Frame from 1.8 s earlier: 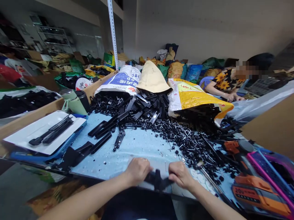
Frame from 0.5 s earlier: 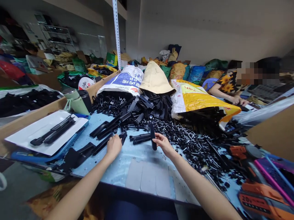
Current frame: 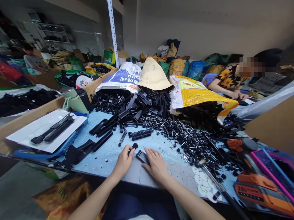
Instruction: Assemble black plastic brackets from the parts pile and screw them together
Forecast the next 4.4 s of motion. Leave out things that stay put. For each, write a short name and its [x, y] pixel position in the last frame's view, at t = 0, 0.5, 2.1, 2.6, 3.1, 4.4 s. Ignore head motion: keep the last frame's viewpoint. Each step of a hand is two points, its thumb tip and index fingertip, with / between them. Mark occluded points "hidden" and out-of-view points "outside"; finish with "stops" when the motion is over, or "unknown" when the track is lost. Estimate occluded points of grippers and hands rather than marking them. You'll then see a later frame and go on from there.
black plastic bracket body: [144, 158] [137, 167] [147, 161] [139, 150] [149, 163] [152, 162]
short black plastic link: [132, 149] [135, 143] hidden hidden [138, 183] [144, 171]
long black plastic arm: hidden hidden hidden hidden [166, 164] [171, 171]
left hand: [134, 151]/[133, 152] [136, 144]/[137, 137] [143, 165]/[143, 161] [143, 152]/[143, 148] [153, 164]/[153, 155] [164, 135]/[166, 134]
right hand: [144, 165]/[143, 153] [142, 170]/[137, 159] unknown

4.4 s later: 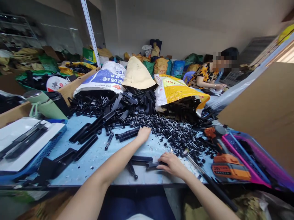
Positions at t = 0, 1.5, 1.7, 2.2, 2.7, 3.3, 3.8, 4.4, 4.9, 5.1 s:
black plastic bracket body: [141, 161] [145, 160] [144, 162] [137, 161] [139, 161] [147, 169] [141, 166] [136, 137] [132, 137] [132, 137]
short black plastic link: [132, 171] hidden hidden [131, 164] hidden hidden hidden hidden hidden hidden
short black plastic link: hidden hidden hidden hidden hidden hidden hidden hidden [106, 131] [110, 136]
long black plastic arm: [158, 166] [157, 165] [162, 167] [165, 164] [165, 164] [161, 172] hidden hidden hidden hidden
left hand: [150, 132]/[153, 132] [145, 163]/[144, 153] [152, 170]/[151, 158] [136, 170]/[133, 174] [134, 167]/[134, 171] [149, 166]/[143, 168] [135, 171]/[138, 155] [132, 139]/[134, 134] [108, 120]/[105, 118] [110, 129]/[108, 129]
right hand: [159, 163]/[159, 160] [153, 157]/[150, 158] [153, 165]/[150, 158] [136, 165]/[131, 155] [130, 164]/[126, 156] [164, 168]/[170, 170] [130, 146]/[125, 144] [128, 113]/[130, 110] [149, 156]/[146, 151] [143, 162]/[141, 154]

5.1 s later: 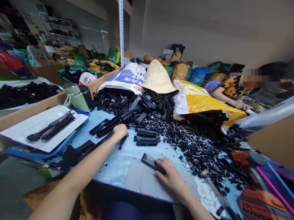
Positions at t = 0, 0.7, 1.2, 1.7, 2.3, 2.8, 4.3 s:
black plastic bracket body: [153, 164] [161, 167] [160, 170] [158, 172] [155, 169] [153, 175] [150, 174]
short black plastic link: [126, 136] [142, 162] [147, 162] [152, 161] [145, 181] hidden hidden
left hand: [126, 129]/[124, 128] [141, 163]/[145, 157] [149, 163]/[151, 155] [150, 162]/[154, 153] [147, 165]/[156, 162] [142, 170]/[152, 166] [166, 187]/[162, 173]
right hand: [158, 172]/[155, 162] [165, 161]/[166, 154] [158, 160]/[152, 150] [155, 166]/[154, 152] [200, 126]/[207, 127] [199, 130]/[206, 127] [172, 186]/[174, 182]

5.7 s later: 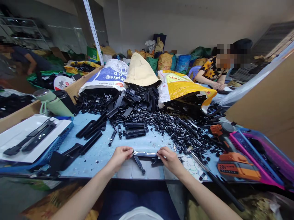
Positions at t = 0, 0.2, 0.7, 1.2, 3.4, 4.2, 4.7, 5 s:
black plastic bracket body: [145, 155] [146, 156] [146, 158] [135, 160] [159, 177] [134, 139] stops
black plastic bracket body: hidden hidden hidden hidden hidden hidden [155, 135] [154, 146]
left hand: [135, 150]/[135, 150] [135, 153]/[139, 149] [136, 155]/[138, 154] [133, 158]/[133, 146] [144, 186]/[158, 169] [105, 115]/[103, 112] unknown
right hand: [159, 154]/[157, 156] [158, 156]/[155, 156] [159, 163]/[156, 156] [141, 160]/[136, 152] [156, 158]/[144, 153] [151, 104]/[155, 102] [152, 133]/[151, 129] [152, 147]/[149, 141]

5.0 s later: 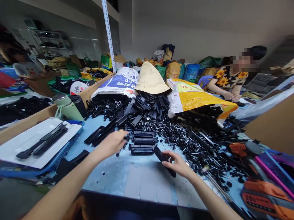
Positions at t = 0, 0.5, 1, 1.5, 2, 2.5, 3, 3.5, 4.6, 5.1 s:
black plastic bracket body: [165, 161] [163, 173] [162, 172] [158, 176] [150, 170] [144, 174] [143, 173] [159, 174] stops
short black plastic link: [126, 139] [153, 166] [159, 165] [155, 177] [152, 189] [153, 188] [153, 187] stops
long black plastic arm: hidden hidden hidden hidden [182, 158] [168, 184] [165, 178] [176, 183] [182, 184] [181, 184]
left hand: [124, 139]/[128, 135] [152, 164]/[155, 155] [155, 166]/[155, 154] [152, 174]/[156, 160] [153, 174]/[164, 168] [164, 192]/[161, 170] [158, 181]/[158, 169] [170, 142]/[168, 139] [166, 148]/[167, 148] [165, 154]/[167, 154]
right hand: [164, 163]/[161, 155] [163, 161]/[158, 154] [162, 169]/[160, 154] [179, 146]/[178, 138] [185, 163]/[185, 159] [168, 187]/[171, 183] [167, 180]/[169, 177] [176, 184]/[177, 180] [175, 174]/[171, 170] [173, 175]/[169, 170]

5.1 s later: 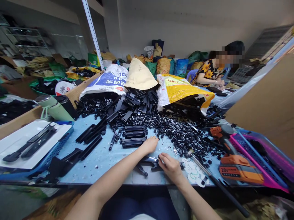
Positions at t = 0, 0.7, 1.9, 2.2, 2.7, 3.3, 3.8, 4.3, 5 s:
black plastic bracket body: [150, 161] [146, 159] [147, 160] [152, 161] [142, 185] [133, 168] [146, 200] [132, 152] [131, 151]
long black plastic arm: [168, 166] [167, 166] [168, 166] [164, 165] [155, 187] [149, 168] hidden hidden hidden
left hand: [155, 144]/[157, 143] [140, 145]/[142, 142] [140, 162]/[142, 156] [153, 162]/[148, 160] [135, 172]/[135, 183] [132, 158]/[128, 165] [137, 210]/[147, 178] [127, 143]/[126, 138] [127, 155]/[127, 151]
right hand: [161, 160]/[157, 157] [159, 169]/[157, 158] [161, 170]/[157, 159] [163, 167]/[168, 164] [152, 171]/[151, 181] [141, 179]/[145, 163] [147, 166]/[137, 162] [127, 117]/[121, 116] [150, 165]/[142, 162]

